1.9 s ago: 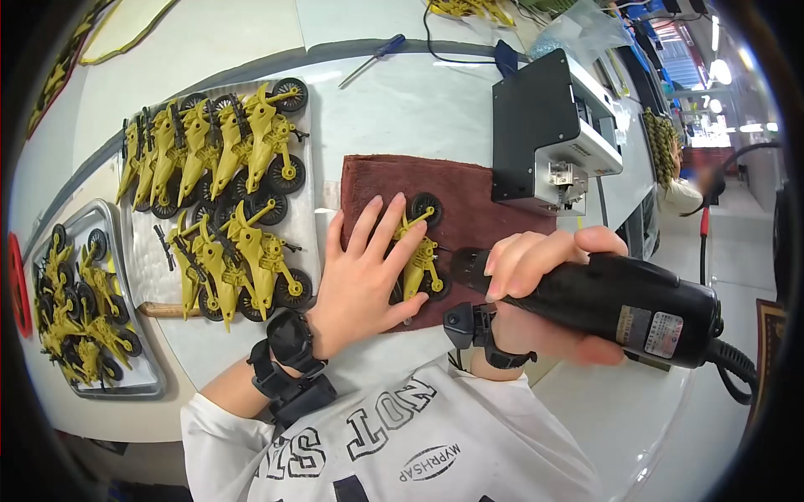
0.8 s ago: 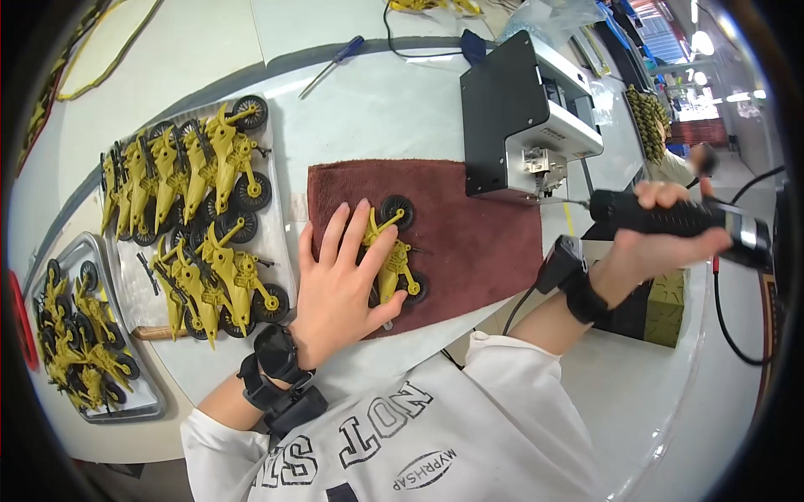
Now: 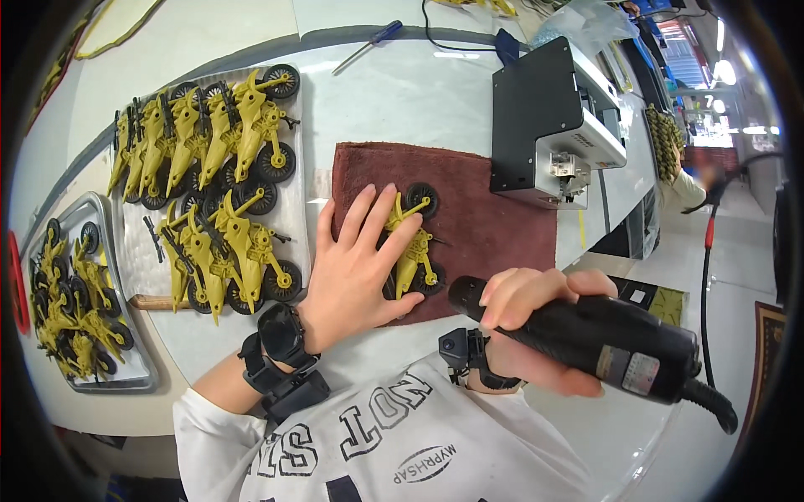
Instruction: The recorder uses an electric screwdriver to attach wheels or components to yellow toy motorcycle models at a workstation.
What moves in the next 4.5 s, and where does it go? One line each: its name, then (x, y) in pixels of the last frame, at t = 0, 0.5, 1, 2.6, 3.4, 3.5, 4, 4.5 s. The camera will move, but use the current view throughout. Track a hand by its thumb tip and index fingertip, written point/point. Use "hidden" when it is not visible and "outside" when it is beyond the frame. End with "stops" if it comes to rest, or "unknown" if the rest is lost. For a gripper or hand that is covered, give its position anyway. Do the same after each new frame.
black electric screwdriver: (584, 333) (582, 308) (671, 188) (589, 181) (582, 178) (581, 178) (571, 160) (573, 168)
right hand: (563, 429)/(590, 273) (559, 384)/(550, 250) (715, 201)/(676, 149) (651, 274)/(581, 105) (648, 258)/(572, 102) (648, 256)/(570, 103) (640, 219)/(551, 92) (605, 230)/(538, 119)

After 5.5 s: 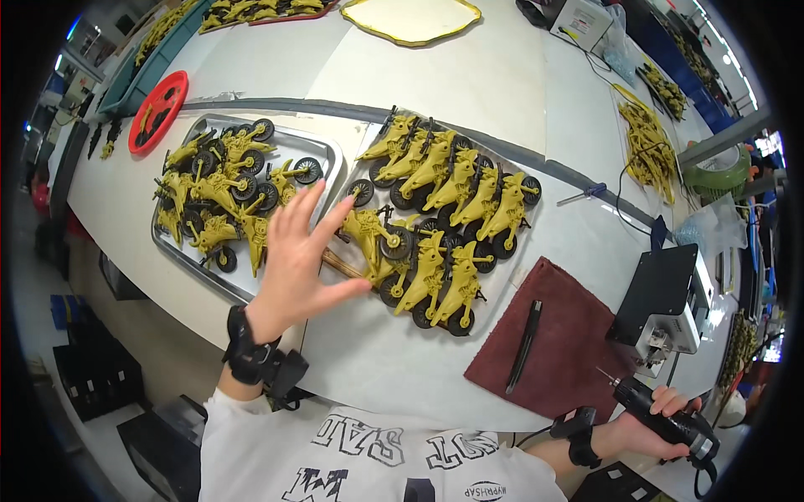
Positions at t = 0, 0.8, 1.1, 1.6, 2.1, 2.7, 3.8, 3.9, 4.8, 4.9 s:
black electric screwdriver: (663, 417) (659, 401) (659, 399) (654, 391) (651, 386) stops
yellow toy motorcycle: (369, 235) (194, 178) (192, 125) stops
yellow toy motorcycle: (216, 233) (216, 233) (212, 237) (205, 242) (211, 258) (218, 272) (205, 295) stops
left hand: (358, 283)/(348, 200) (186, 194)/(200, 157) (242, 203)/(228, 173) (208, 259)/(193, 233) (243, 270)/(235, 280) (232, 258)/(205, 236) (230, 237)/(200, 205) (227, 233)/(200, 199) (178, 228)/(159, 218) (176, 227)/(159, 215)
right hand: (686, 451)/(697, 390) (686, 425)/(691, 376) (687, 418)/(690, 371) (687, 408)/(686, 363) (684, 397)/(681, 356) (682, 391)/(678, 351) (691, 399)/(672, 361) stops

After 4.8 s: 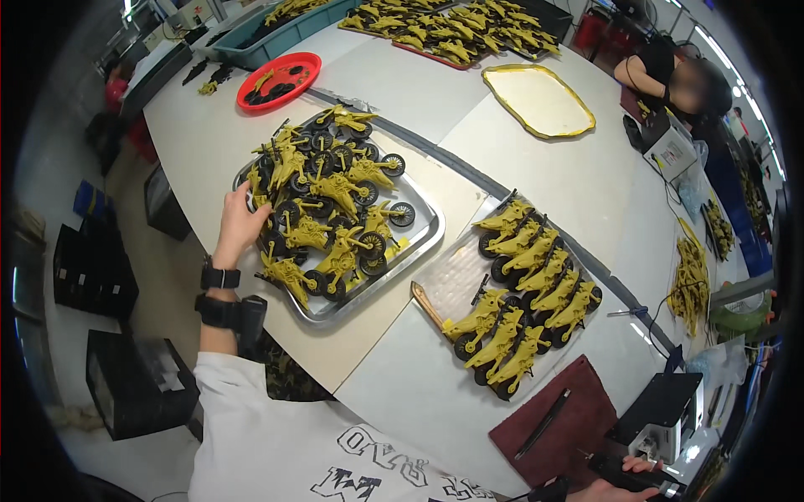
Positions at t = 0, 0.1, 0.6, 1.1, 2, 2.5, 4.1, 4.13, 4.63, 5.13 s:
yellow toy motorcycle: (337, 191) (337, 191) (337, 191) (337, 191) (337, 191) (337, 191) (337, 191) (337, 191) (347, 197) (368, 219)
left hand: (269, 201)/(252, 181) (268, 199)/(252, 178) (266, 198)/(261, 174) (260, 193)/(252, 172) (326, 115)/(320, 81) (352, 142)/(351, 124) (294, 176)/(281, 142) (298, 179)/(286, 145) (362, 198)/(361, 164) (390, 240)/(393, 193)
right hand: (664, 492)/(654, 463) (664, 489)/(654, 460) (665, 489)/(653, 461) (670, 483)/(658, 453) (672, 484)/(657, 456) (679, 483)/(673, 455) (672, 487)/(658, 462) (672, 487)/(657, 463) (667, 491)/(660, 462) (660, 492)/(654, 464)

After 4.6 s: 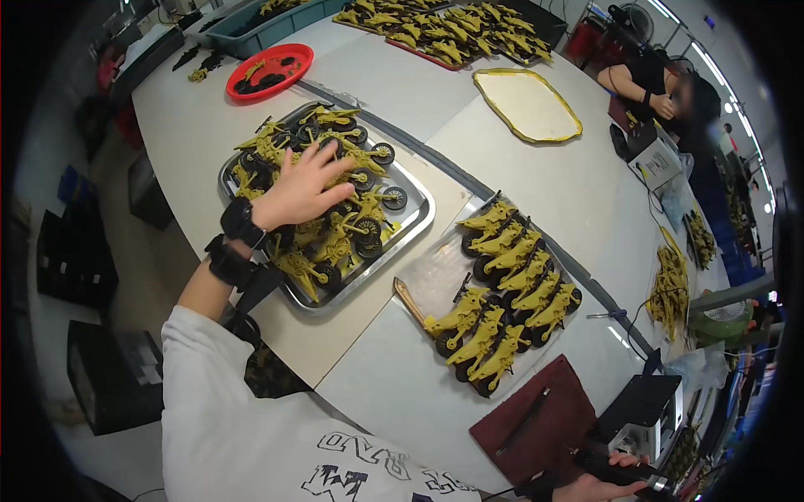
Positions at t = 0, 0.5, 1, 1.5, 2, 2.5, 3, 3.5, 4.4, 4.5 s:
black electric screwdriver: (616, 468) (614, 472) (608, 478) (605, 480) (613, 476) (616, 475) (612, 475) (613, 478) stops
yellow toy motorcycle: (300, 270) (300, 270) (300, 270) (300, 270) (300, 270) (300, 270) (300, 270) (278, 215) hidden hidden
yellow toy motorcycle: (334, 191) (355, 213) (357, 211) (358, 209) (358, 209) (358, 209) (358, 209) (358, 209) hidden hidden
left hand: (349, 192)/(349, 159) (375, 236)/(380, 189) (383, 227)/(382, 183) (343, 169)/(334, 131) (324, 180)/(315, 141) (311, 129)/(309, 103) (274, 215)/(267, 158) (262, 240)/(266, 200) (423, 329)/(480, 284) (421, 327)/(477, 282)
right hand: (650, 487)/(641, 458) (643, 488)/(635, 461) (636, 496)/(623, 469) (636, 496)/(622, 470) (638, 493)/(628, 463) (643, 494)/(633, 467) (651, 489)/(644, 465) (646, 492)/(639, 466) (611, 481)/(628, 468) (611, 472)/(628, 466)

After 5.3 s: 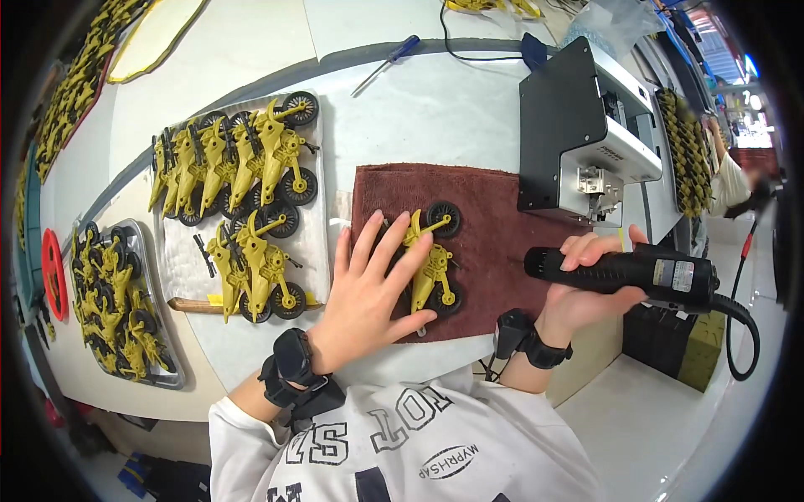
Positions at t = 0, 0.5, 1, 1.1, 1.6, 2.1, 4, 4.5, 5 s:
black electric screwdriver: (624, 272) (720, 248) (693, 260) (713, 260) (665, 297) (572, 363) (540, 263) (723, 230) (650, 285)
left hand: (428, 313)/(425, 238) (405, 316)/(414, 244) (412, 313)/(419, 243) (409, 313)/(415, 244) (409, 315)/(416, 245) (412, 317)/(430, 257) (418, 317)/(439, 269) stops
right hand: (641, 291)/(638, 224) (757, 313)/(738, 193) (735, 312)/(708, 199) (750, 321)/(729, 198) (711, 360)/(682, 227) (543, 450)/(569, 296) (524, 373)/(473, 198) (763, 263)/(729, 173) (679, 387)/(662, 190)

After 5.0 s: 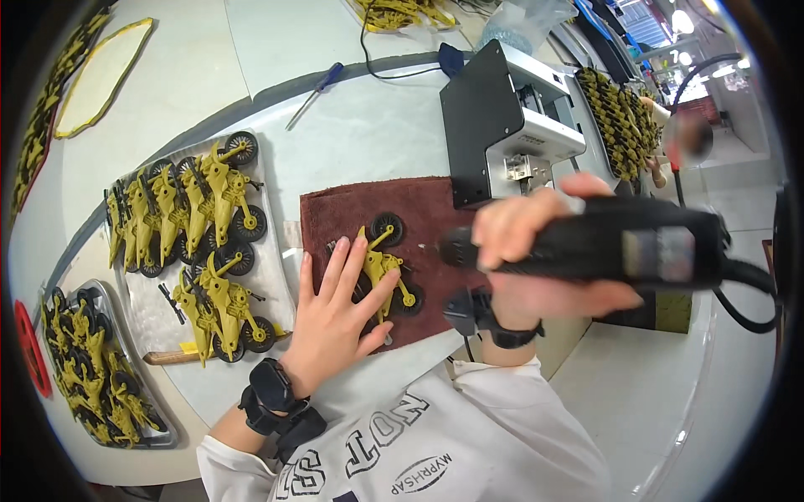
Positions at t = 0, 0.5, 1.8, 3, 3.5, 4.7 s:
black electric screwdriver: (588, 245) (515, 174) (616, 230) (532, 264) (527, 259) (513, 370)
right hand: (644, 323)/(581, 165) (544, 221)/(458, 125) (666, 247)/(612, 172) (573, 346)/(500, 201) (525, 343)/(485, 222) (535, 452)/(503, 317)

